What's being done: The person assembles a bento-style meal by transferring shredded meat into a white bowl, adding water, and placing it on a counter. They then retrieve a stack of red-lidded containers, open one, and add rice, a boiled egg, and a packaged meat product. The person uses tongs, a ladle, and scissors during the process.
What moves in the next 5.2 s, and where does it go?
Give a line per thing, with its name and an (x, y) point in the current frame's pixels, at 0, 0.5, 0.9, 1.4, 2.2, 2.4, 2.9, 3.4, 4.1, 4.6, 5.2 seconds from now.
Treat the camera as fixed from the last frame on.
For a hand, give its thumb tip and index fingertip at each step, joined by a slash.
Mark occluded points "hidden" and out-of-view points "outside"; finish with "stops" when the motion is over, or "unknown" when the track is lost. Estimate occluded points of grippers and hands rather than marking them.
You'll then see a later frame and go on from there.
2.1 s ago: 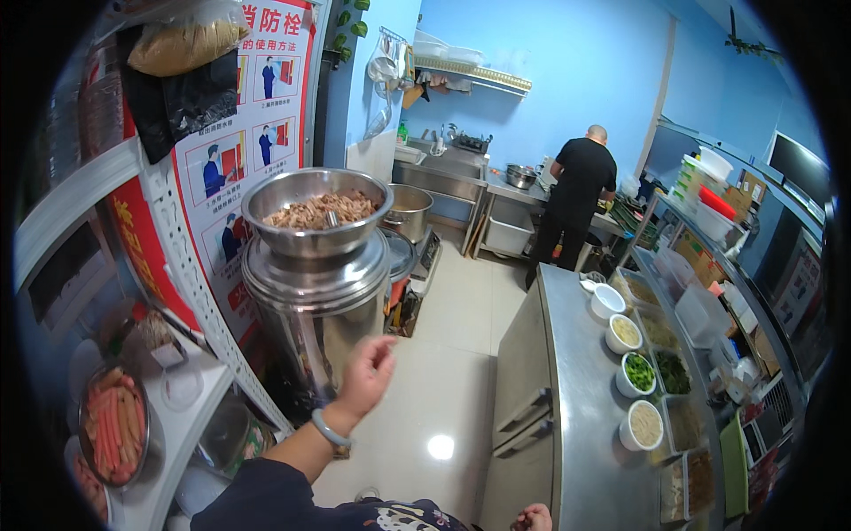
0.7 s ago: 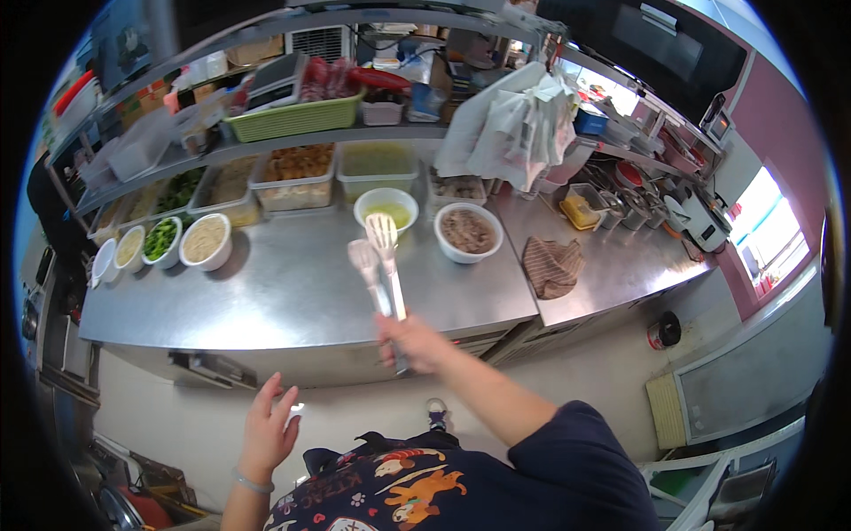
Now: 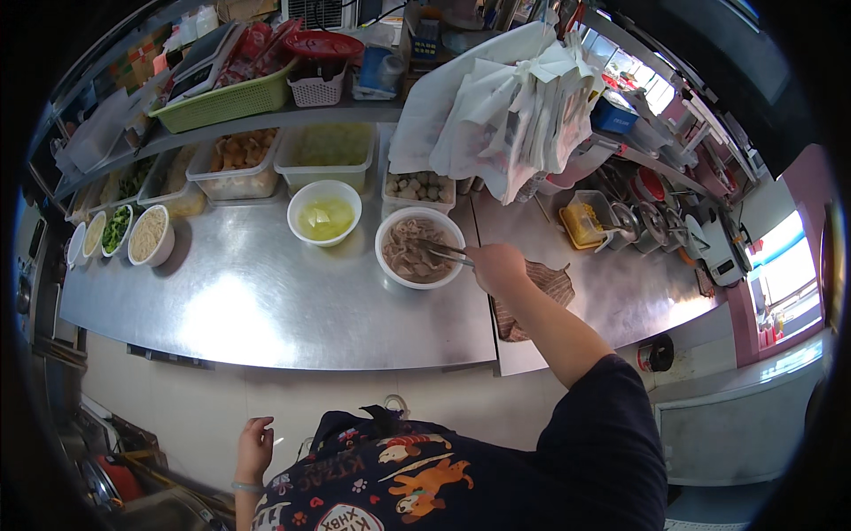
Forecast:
metal tongs: (445, 252) (438, 246) (456, 266) (447, 239) (454, 269) (294, 320) hidden hidden hidden hidden hidden
left hand: (270, 432)/(271, 421) (275, 428)/(274, 416) (277, 430)/(276, 418) (276, 430)/(274, 418) (269, 436)/(266, 424) (269, 452)/(267, 439) outside/(142, 522) outside/(175, 527) (347, 457)/(355, 451) (544, 358)/(550, 344) (555, 288)/(551, 265)
right hand: (480, 271)/(473, 256) (462, 262)/(456, 245) (488, 277)/(472, 256) (482, 254)/(470, 232) (482, 298)/(490, 267) (435, 300)/(436, 261) unknown

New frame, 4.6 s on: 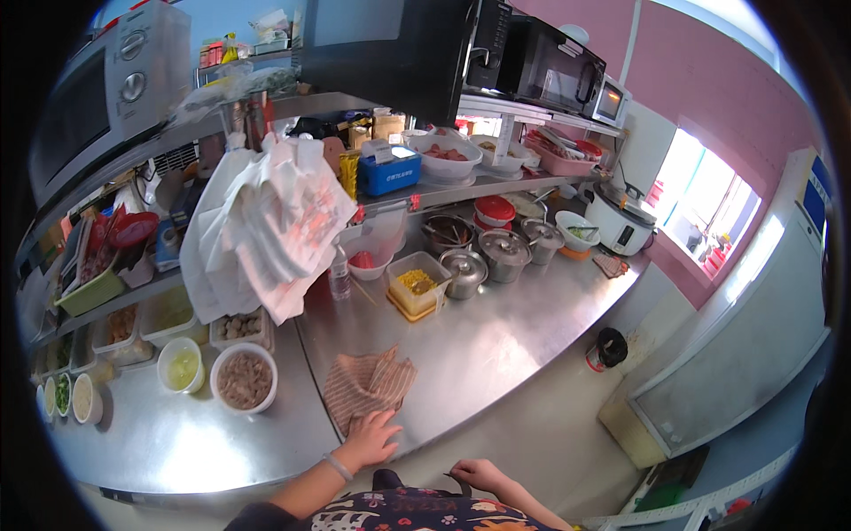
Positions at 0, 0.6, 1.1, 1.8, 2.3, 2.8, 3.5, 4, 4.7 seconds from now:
printed order receipt: hidden (388, 147) (407, 158) (476, 246) (488, 256) (480, 260) (534, 208) (509, 170) (530, 254)
left hand: (397, 446)/(400, 430) (387, 374)/(370, 355) (415, 373)/(402, 356) (456, 222)/(454, 216) (466, 211)/(469, 212) (464, 217)/(462, 213) (512, 154)/(522, 165) (539, 218)/(525, 218) (529, 248)/(520, 245)
right hand: (454, 473)/(454, 473) (442, 210)/(437, 189) (416, 159)/(406, 143) (483, 260)/(464, 229) (493, 283)/(473, 276) (489, 289)/(473, 276) (549, 222)/(544, 223) (518, 182)/(515, 183) (491, 155)/(483, 149)

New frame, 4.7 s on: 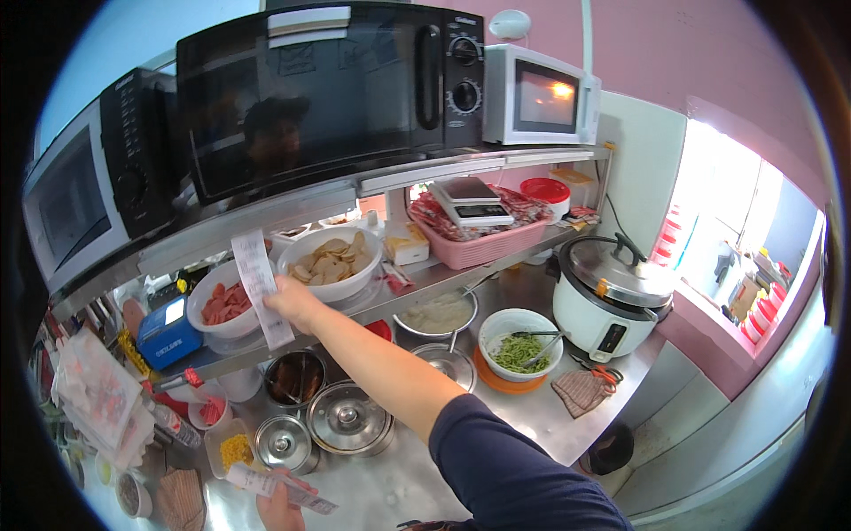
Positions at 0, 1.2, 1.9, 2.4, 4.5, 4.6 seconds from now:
printed order receipt: (279, 489) (373, 445) (288, 266) (289, 258) hidden hidden
printed order receipt: (262, 288) (519, 199) (519, 199) (519, 199) hidden hidden
left hand: (276, 482)/(277, 468) (378, 439)/(364, 426) (284, 247)/(284, 249) (282, 448)/(292, 451) (731, 316)/(731, 317) (729, 320)/(729, 321)
right hand: (261, 301)/(254, 291) (544, 204)/(549, 194) (541, 421)/(536, 412) (500, 460)/(501, 467) (746, 382)/(752, 375) (748, 370)/(755, 363)

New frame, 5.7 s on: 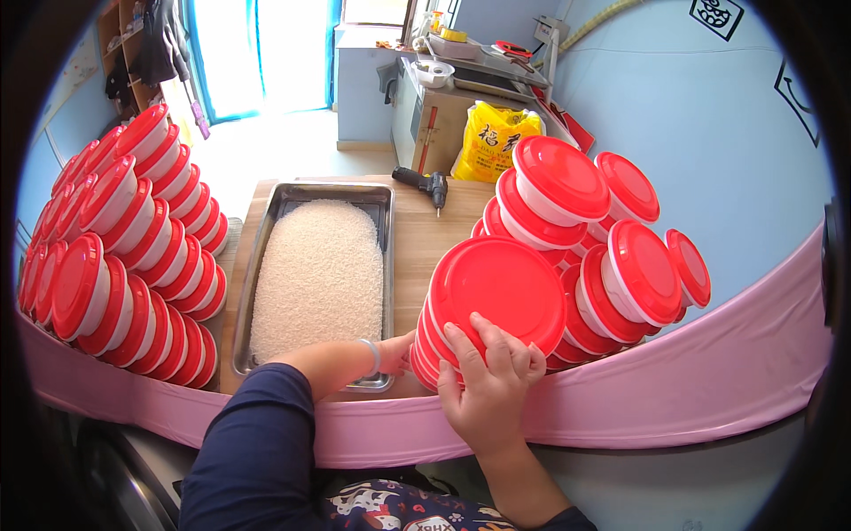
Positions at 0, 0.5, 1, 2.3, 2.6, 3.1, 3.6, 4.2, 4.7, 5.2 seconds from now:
stack of red-lidded containers: (481, 319) (463, 321) (461, 319) (453, 307) (458, 273) (414, 214) (384, 411) hidden hidden hidden
white plastic bowl of rice: hidden hidden hidden hidden hidden (438, 182) (447, 151) outside hidden hidden
red plastic lid: (497, 295) (475, 307) (477, 297) (465, 297) (479, 248) (448, 65) hidden hidden hidden hidden
left hand: (424, 322)/(435, 353) (392, 320)/(398, 349) (402, 325)/(418, 343) (402, 321)/(412, 325) (390, 328)/(407, 304) (297, 254)/(339, 277) (215, 409)/(307, 398) outside unknown
right hand: (453, 363)/(457, 331) (475, 346)/(489, 302) (520, 310)/(500, 289) (454, 278)/(436, 285) (446, 258)/(427, 270) (409, 240)/(397, 261) (428, 377)/(412, 375) outside unknown

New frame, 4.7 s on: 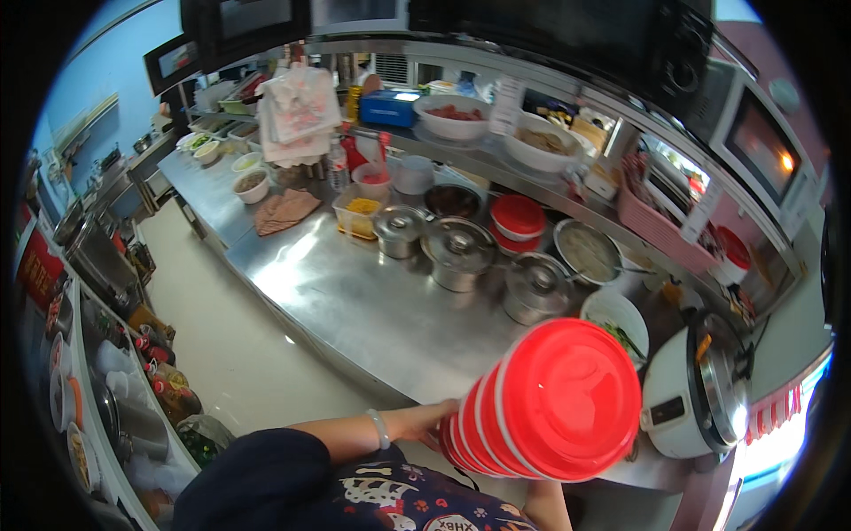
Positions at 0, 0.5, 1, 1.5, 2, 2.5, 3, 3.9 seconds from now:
stack of red-lidded containers: (543, 405) (319, 226) (294, 174) stops
white plastic bowl of rice: hidden hidden hidden (287, 145) (276, 144) (387, 330) (400, 331) (421, 339)
red plastic lid: (570, 398) (310, 202) (293, 144) (290, 126) (276, 136) (388, 317) (403, 318) (333, 271)
brown striped cloth: (285, 210) (285, 210) (265, 217) (253, 223) stops
left hand: (463, 397)/(468, 412) (296, 256)/(315, 278) (266, 233)/(266, 226) (251, 128)/(259, 137) (247, 131)/(256, 127) (368, 299)/(369, 289) (386, 293)/(389, 287) (333, 304)/(346, 296)
right hand: (542, 416)/(531, 407) (353, 272)/(355, 273) (327, 216)/(325, 222) (308, 217)/(323, 219) (341, 282)/(351, 282) (397, 321)/(424, 324) (403, 330)/(439, 331) (434, 349)/(440, 345)

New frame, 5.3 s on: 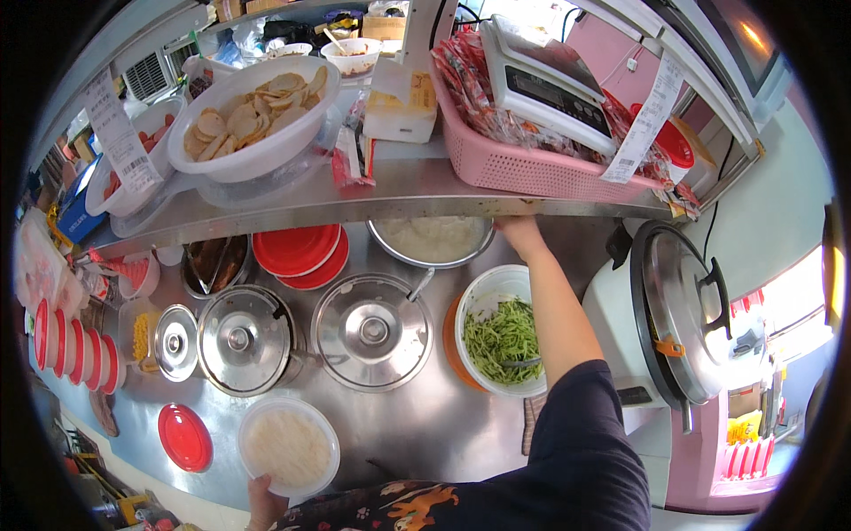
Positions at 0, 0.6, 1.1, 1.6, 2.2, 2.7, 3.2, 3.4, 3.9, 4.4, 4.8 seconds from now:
white plastic bowl of rice: (289, 447) (315, 441) (355, 440) (363, 432) (366, 431) (372, 428) (380, 393) (376, 391) (360, 411) (361, 416) (355, 408)
metal ladle: hidden (477, 237) (473, 257) (497, 254) (494, 245) (505, 247) (513, 406) (440, 500) outside (418, 520) (432, 493)
left hand: (266, 480)/(267, 450) (272, 482)/(276, 437) (304, 477)/(313, 432) (313, 471)/(319, 422) (318, 470)/(325, 421) (324, 466)/(331, 418) (336, 438)/(335, 392) (324, 445)/(323, 394) (289, 466)/(311, 423) (288, 474)/(308, 420) (289, 463)/(296, 409)
right hand: (496, 204)/(494, 200) (494, 271)/(486, 260) (489, 270)/(484, 265) (523, 256)/(517, 254) (524, 250)/(517, 249) (543, 252)/(537, 250) (616, 448)/(606, 441) outside outside outside (528, 523)/(517, 528)

